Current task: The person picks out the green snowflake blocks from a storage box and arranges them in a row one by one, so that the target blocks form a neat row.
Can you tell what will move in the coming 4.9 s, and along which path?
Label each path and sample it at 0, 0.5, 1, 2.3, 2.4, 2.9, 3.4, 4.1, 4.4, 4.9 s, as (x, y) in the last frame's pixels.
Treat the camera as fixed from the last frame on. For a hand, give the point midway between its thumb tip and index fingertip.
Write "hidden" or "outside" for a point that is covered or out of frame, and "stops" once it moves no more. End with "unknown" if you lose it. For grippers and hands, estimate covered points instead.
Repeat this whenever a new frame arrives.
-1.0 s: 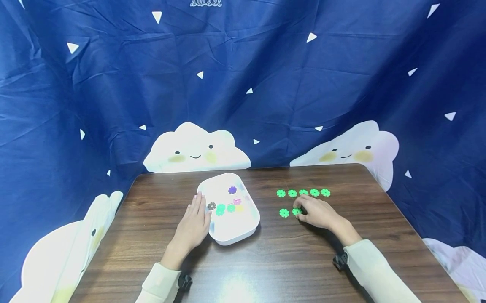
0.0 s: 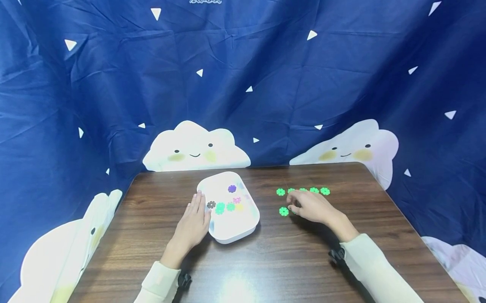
right hand: (294, 205) (273, 199) (246, 196) (227, 199) (227, 200) (225, 203) (225, 202) (225, 200) (226, 204) (226, 206)

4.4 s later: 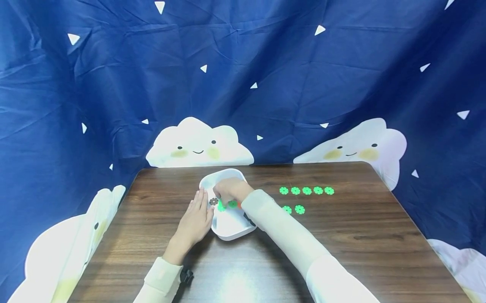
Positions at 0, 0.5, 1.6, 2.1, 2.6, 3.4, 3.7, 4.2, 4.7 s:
green snowflake block: (222, 204) (221, 203) (223, 204) (233, 187) (256, 185) (294, 192) (307, 197) (313, 206) (314, 209)
right hand: (229, 202) (229, 204) (228, 201) (238, 191) (261, 187) (300, 194) (312, 199) (317, 207) (318, 209)

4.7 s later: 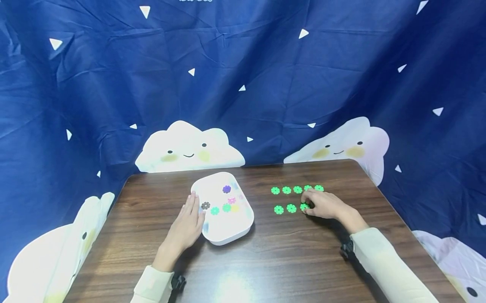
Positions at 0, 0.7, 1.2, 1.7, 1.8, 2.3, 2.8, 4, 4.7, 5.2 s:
green snowflake block: (215, 211) (215, 211) (215, 211) (215, 211) (215, 211) (215, 211) (215, 211) hidden (213, 205) (221, 196)
right hand: (308, 207) (300, 198) (263, 187) (234, 183) (230, 183) (221, 193) (219, 204) (221, 209) (221, 205) (227, 198)

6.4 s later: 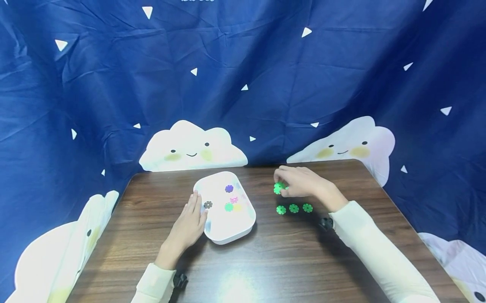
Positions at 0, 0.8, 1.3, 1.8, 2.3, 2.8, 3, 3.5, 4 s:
green snowflake block: (279, 187) (314, 195) (318, 206) stops
right hand: (286, 187) (319, 197) (323, 206) (323, 208) (318, 202) (289, 191) (276, 187) (251, 181) (236, 188)

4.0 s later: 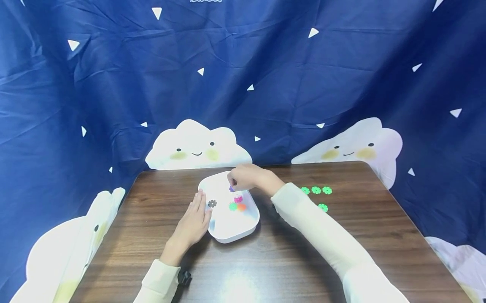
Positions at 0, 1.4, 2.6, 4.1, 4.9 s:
green snowflake block: (233, 206) hidden hidden (293, 189) (332, 201)
right hand: (240, 188) (239, 205) (236, 200) (298, 187) (338, 199)

